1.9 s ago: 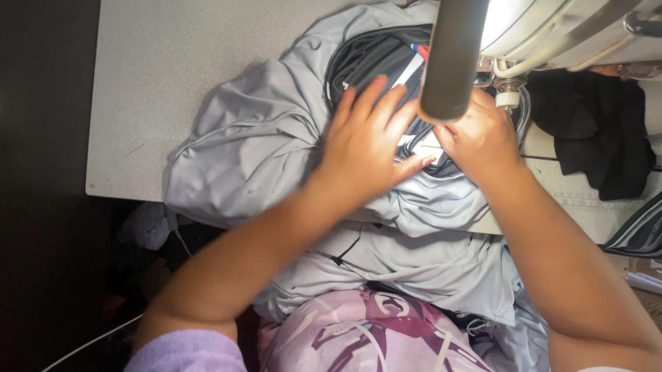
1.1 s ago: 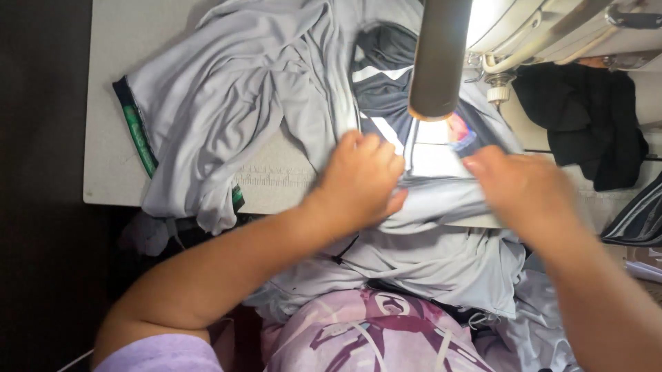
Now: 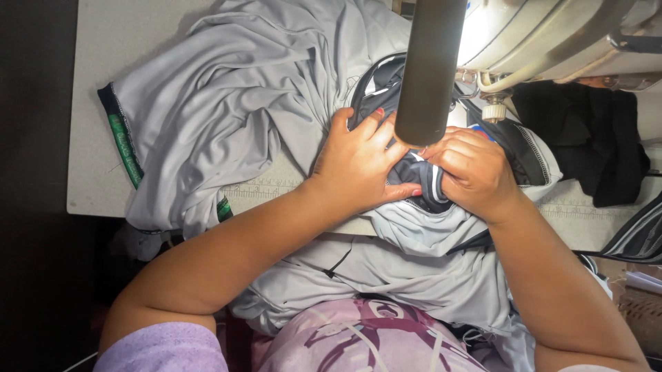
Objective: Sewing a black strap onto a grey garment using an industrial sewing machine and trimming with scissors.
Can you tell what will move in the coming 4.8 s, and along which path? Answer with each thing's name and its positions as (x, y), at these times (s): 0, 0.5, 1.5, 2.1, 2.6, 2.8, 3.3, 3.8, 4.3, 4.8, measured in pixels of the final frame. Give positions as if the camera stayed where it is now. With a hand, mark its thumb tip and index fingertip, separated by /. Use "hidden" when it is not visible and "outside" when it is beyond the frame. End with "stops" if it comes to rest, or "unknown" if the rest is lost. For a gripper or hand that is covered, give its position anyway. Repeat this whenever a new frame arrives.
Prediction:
grey jersey with black panel and trim: (336, 114) (333, 114) (332, 115) (326, 108) (325, 120) (326, 119) (322, 103) (325, 98) (334, 115) (381, 130)
left hand: (425, 188)/(408, 141) (420, 182)/(409, 127) (410, 181)/(410, 147) (361, 164)/(388, 141) (411, 207)/(415, 160) (412, 198)/(414, 151) (410, 171)/(413, 127) (377, 203)/(403, 179) (397, 151)/(400, 121) unknown
right hand: (429, 156)/(432, 167) (425, 149)/(432, 159) (424, 158)/(418, 162) (421, 175)/(420, 171) (416, 187)/(416, 180) (420, 177)/(419, 172) (422, 147)/(421, 145) (500, 168)/(511, 168) (453, 136)/(459, 119) (407, 164)/(402, 160)

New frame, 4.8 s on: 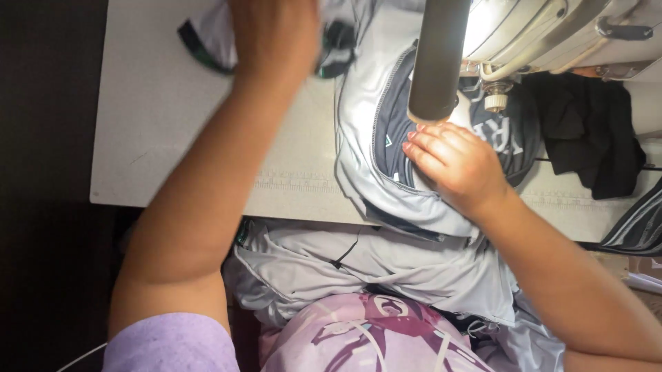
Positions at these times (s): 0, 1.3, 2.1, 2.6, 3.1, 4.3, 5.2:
grey jersey with black panel and trim: (388, 119) (389, 103) (395, 119) (392, 95) (391, 89) (392, 116) (389, 111)
right hand: (412, 150)/(407, 147) (420, 145)/(421, 143) (422, 183)/(423, 178) (419, 151)/(423, 151) (444, 131)/(444, 123) (445, 170)/(445, 156) (419, 179)/(421, 176)

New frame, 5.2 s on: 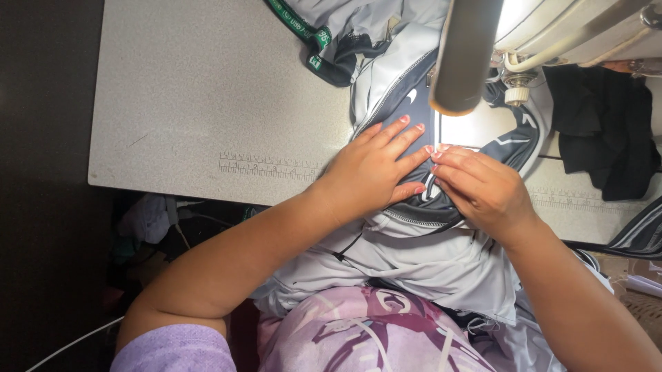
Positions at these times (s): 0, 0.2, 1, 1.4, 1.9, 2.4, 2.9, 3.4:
grey jersey with black panel and trim: (403, 103) (404, 91) (409, 97) (411, 101) (410, 101) (403, 91) (408, 91) (408, 97)
left hand: (426, 187)/(430, 148) (428, 172)/(432, 132) (421, 196)/(432, 160) (439, 172)/(437, 153) (431, 180)/(429, 144) (433, 151)/(431, 113) (427, 144)/(430, 104) (430, 165)/(430, 128)
right hand: (431, 175)/(434, 172) (435, 157)/(437, 154) (472, 160)/(486, 164) (452, 163)/(441, 142) (432, 175)/(430, 166) (436, 138)/(435, 133) (439, 116)/(441, 117) (443, 147)/(440, 142)

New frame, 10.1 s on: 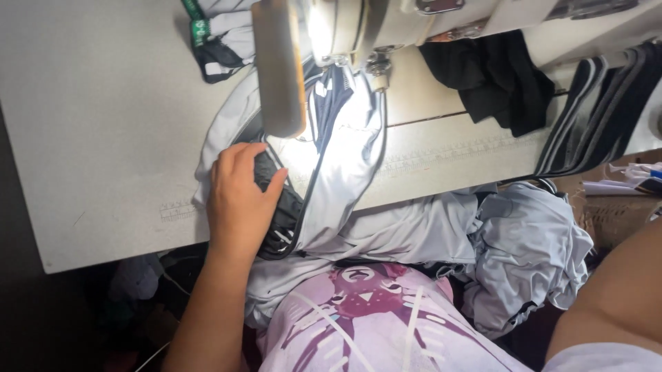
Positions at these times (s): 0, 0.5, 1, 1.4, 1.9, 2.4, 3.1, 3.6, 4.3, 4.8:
grey jersey with black panel and trim: (300, 155) (305, 155) (288, 159) (278, 168) (282, 162) (289, 154) (281, 153) (280, 145) (276, 148) (286, 66)
black scissors with wrapped handle: hidden hidden hidden (379, 186) (329, 180) (366, 186) (325, 211) (329, 198) (388, 166) (475, 70)
left hand: (281, 172)/(265, 148) (279, 177)/(261, 157) (264, 169)/(268, 182) (256, 163)/(259, 172) (268, 165)/(277, 175) (236, 169)/(250, 170) (246, 180)/(246, 181) (255, 180)/(244, 183) (293, 199)/(290, 169) (310, 83)/(289, 33)

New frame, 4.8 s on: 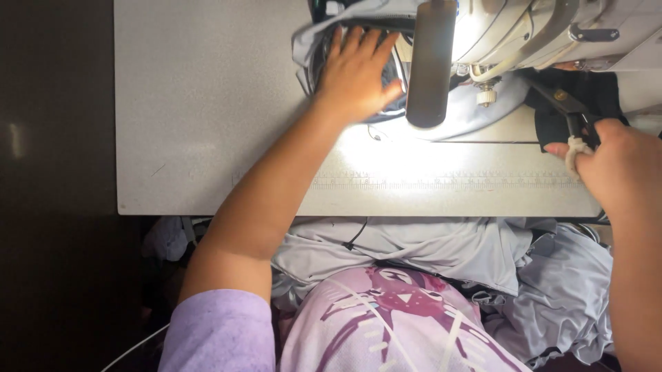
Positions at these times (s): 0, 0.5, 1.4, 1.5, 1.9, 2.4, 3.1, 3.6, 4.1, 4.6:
grey jersey with black panel and trim: (383, 62) (371, 48) (275, 27) (266, 50) (300, 137) (304, 153) (307, 195) (293, 160) (317, 167) (327, 154)
black scissors with wrapped handle: (562, 100) (579, 118) stops
left hand: (402, 82)/(394, 32) (399, 119)/(402, 101) (252, 64)/(214, 59) (261, 126)/(215, 112) (274, 197)/(251, 182) (298, 196)/(301, 179) (222, 171)/(217, 173) (393, 161)/(380, 151) (239, 147)/(165, 162) (370, 161)/(342, 78)
right hand: (548, 151)/(597, 152) (596, 160)/(609, 128) (440, 109)/(436, 98) (411, 145)/(411, 141) (340, 199)/(337, 190) (364, 206)/(387, 203) (413, 208)/(411, 219) (393, 184)/(380, 169) (459, 158)/(458, 166) (405, 139)/(399, 154)

